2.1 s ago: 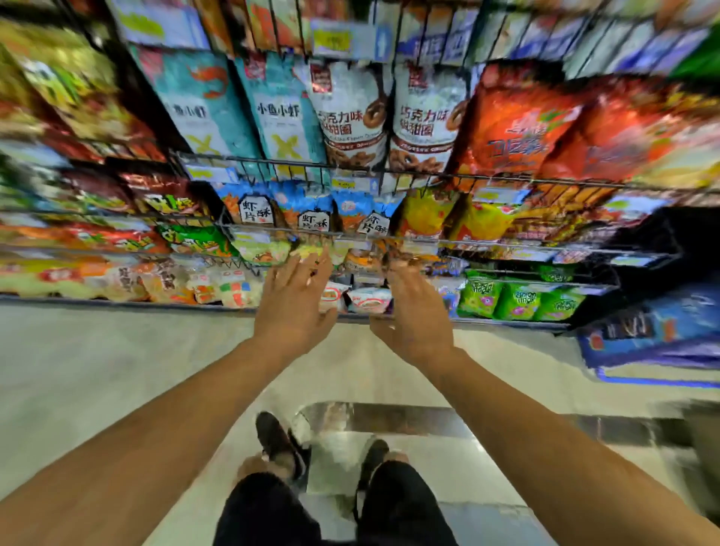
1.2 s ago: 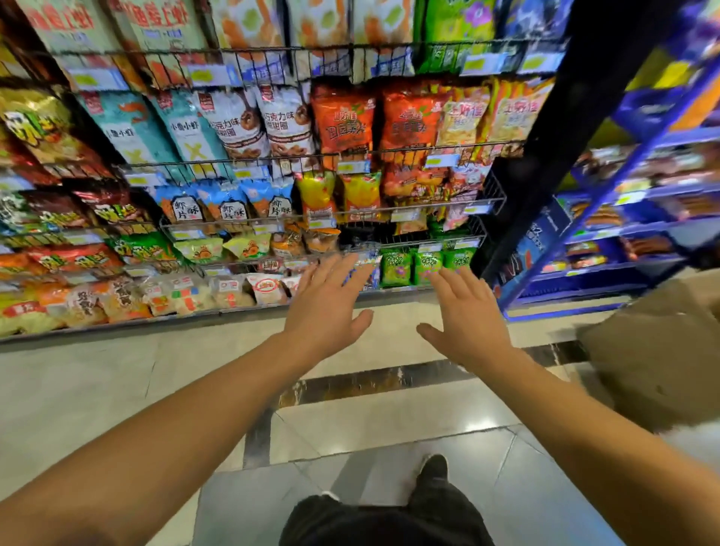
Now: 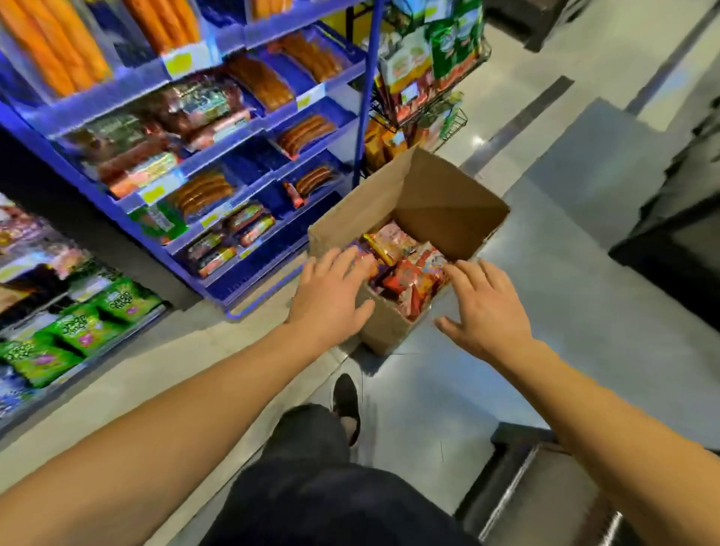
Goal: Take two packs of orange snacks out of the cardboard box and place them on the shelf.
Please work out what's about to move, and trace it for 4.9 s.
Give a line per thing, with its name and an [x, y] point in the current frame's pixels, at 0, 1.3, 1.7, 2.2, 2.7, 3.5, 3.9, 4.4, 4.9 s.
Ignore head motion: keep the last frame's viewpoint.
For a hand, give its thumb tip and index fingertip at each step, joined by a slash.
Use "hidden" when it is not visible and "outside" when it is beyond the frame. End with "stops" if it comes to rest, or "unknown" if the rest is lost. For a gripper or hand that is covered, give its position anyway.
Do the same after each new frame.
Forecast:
orange potato chip bag: hidden [407, 284] [407, 284] [393, 290] [396, 239] [454, 240] [429, 400] outside outside
orange potato chip bag: [403, 277] [403, 277] [403, 277] [408, 280] [425, 231] [465, 176] [414, 249] [210, 467] outside
left hand: [373, 297]/[368, 250] [420, 256]/[400, 251] [414, 298]/[398, 291] [395, 305]/[377, 298] [390, 252]/[375, 249] [403, 259]/[403, 258] [351, 486]/[353, 434] outside outside
right hand: [435, 318]/[451, 270] [434, 243]/[420, 227] [416, 280]/[412, 267] [401, 280]/[407, 273] [420, 233]/[424, 224] [470, 169]/[463, 147] [435, 250]/[403, 204] outside/[167, 416] outside

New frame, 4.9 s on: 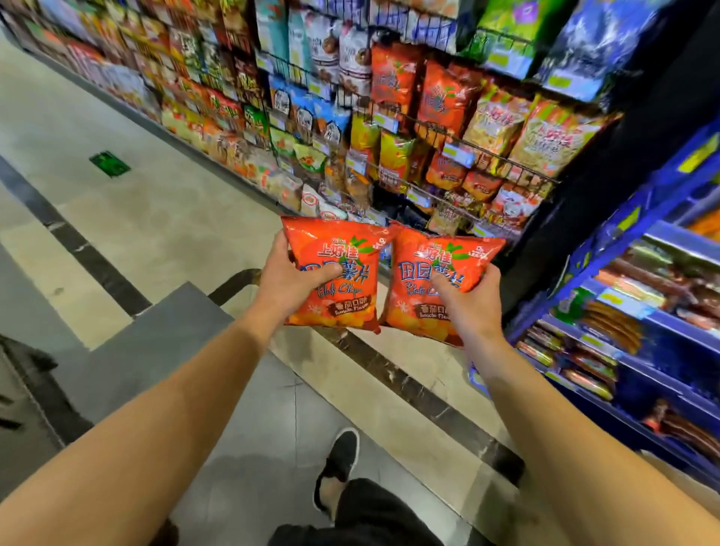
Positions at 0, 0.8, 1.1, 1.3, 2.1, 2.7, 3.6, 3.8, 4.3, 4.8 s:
orange potato chip bag: [334, 274] [363, 139] [378, 152] [386, 161] [415, 189] [417, 188] [415, 188] [414, 189] [444, 180] [435, 178]
orange potato chip bag: [435, 284] [432, 163] [442, 165] [444, 169] [471, 187] [468, 186] [472, 187] [466, 188] [471, 191] [476, 193]
left hand: [345, 265]/[307, 233] [370, 135]/[358, 127] [381, 151]/[374, 138] [388, 161]/[380, 147] [416, 189]/[409, 173] [419, 184]/[411, 165] [417, 184]/[410, 166] [417, 185]/[409, 168] [418, 187]/[412, 158] [406, 208]/[413, 182]
right hand: [432, 272]/[468, 262] [428, 156]/[456, 154] [434, 165]/[459, 159] [437, 172]/[459, 165] [463, 187]/[480, 184] [462, 194]/[472, 166] [458, 195]/[476, 166] [459, 187]/[471, 171] [443, 186]/[466, 174] [435, 179]/[452, 176]

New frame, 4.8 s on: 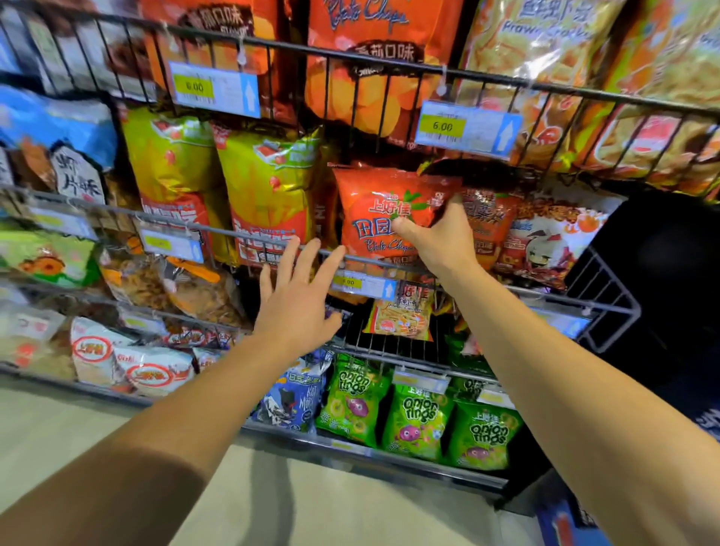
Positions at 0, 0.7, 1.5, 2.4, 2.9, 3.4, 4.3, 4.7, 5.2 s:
left hand: [340, 309]/[339, 241] [336, 310]/[336, 241] [278, 311]/[274, 220] unknown
right hand: [393, 219]/[426, 206] [391, 215]/[422, 170] [386, 293]/[393, 209] unknown

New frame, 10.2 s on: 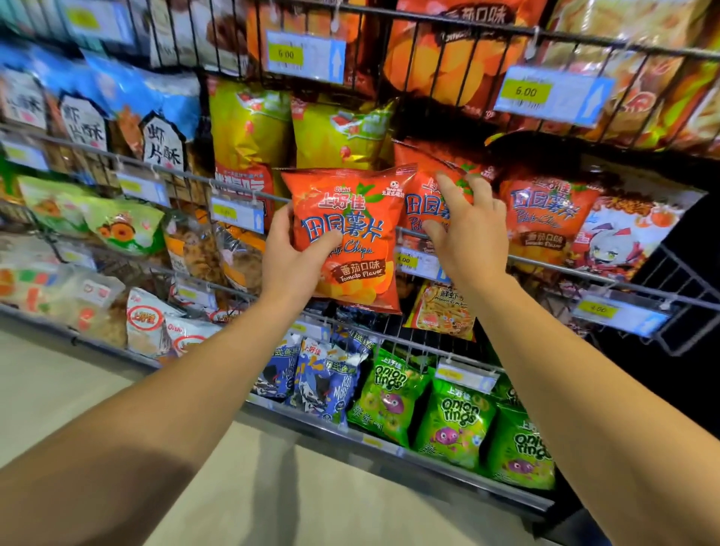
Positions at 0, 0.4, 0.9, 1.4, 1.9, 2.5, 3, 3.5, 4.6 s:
orange potato chip bag: [350, 236] [402, 242] [563, 225] [679, 212] [547, 238] [533, 239] [543, 228] stops
left hand: [336, 231]/[309, 207] [394, 238]/[356, 204] [536, 249]/[496, 172] [481, 281]/[470, 232] [470, 283]/[464, 240] [465, 285]/[465, 242] [475, 256]/[467, 208] unknown
right hand: [427, 218]/[442, 172] [468, 190]/[486, 168] [567, 217]/[605, 202] [666, 222]/outside [553, 220]/[602, 221] [523, 240]/[545, 198] [575, 264]/[585, 196] unknown

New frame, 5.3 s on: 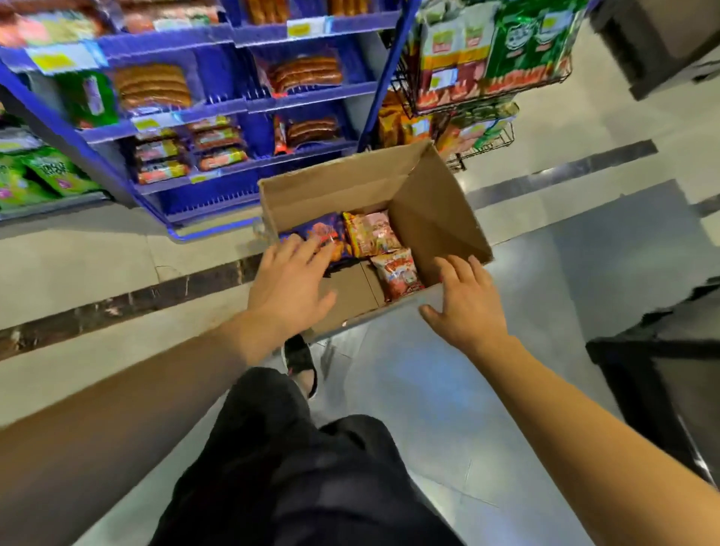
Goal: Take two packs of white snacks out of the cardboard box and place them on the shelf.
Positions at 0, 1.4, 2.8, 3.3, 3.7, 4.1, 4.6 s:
white cartoon snack bag: [397, 274] [397, 274] [346, 289] [317, 259] [258, 322] [113, 429] outside
white cartoon snack bag: hidden [386, 252] [398, 266] [420, 235] [375, 265] [232, 305] outside
left hand: [337, 286]/[329, 237] [369, 288]/[359, 272] [350, 273]/[340, 273] [320, 238]/[304, 238] [249, 323]/[236, 314] [50, 457]/[47, 442] outside
right hand: [418, 300]/[440, 253] [395, 285]/[388, 261] [394, 257]/[407, 252] [425, 215]/[446, 210] [388, 248]/[394, 241] [219, 318]/[216, 299] outside

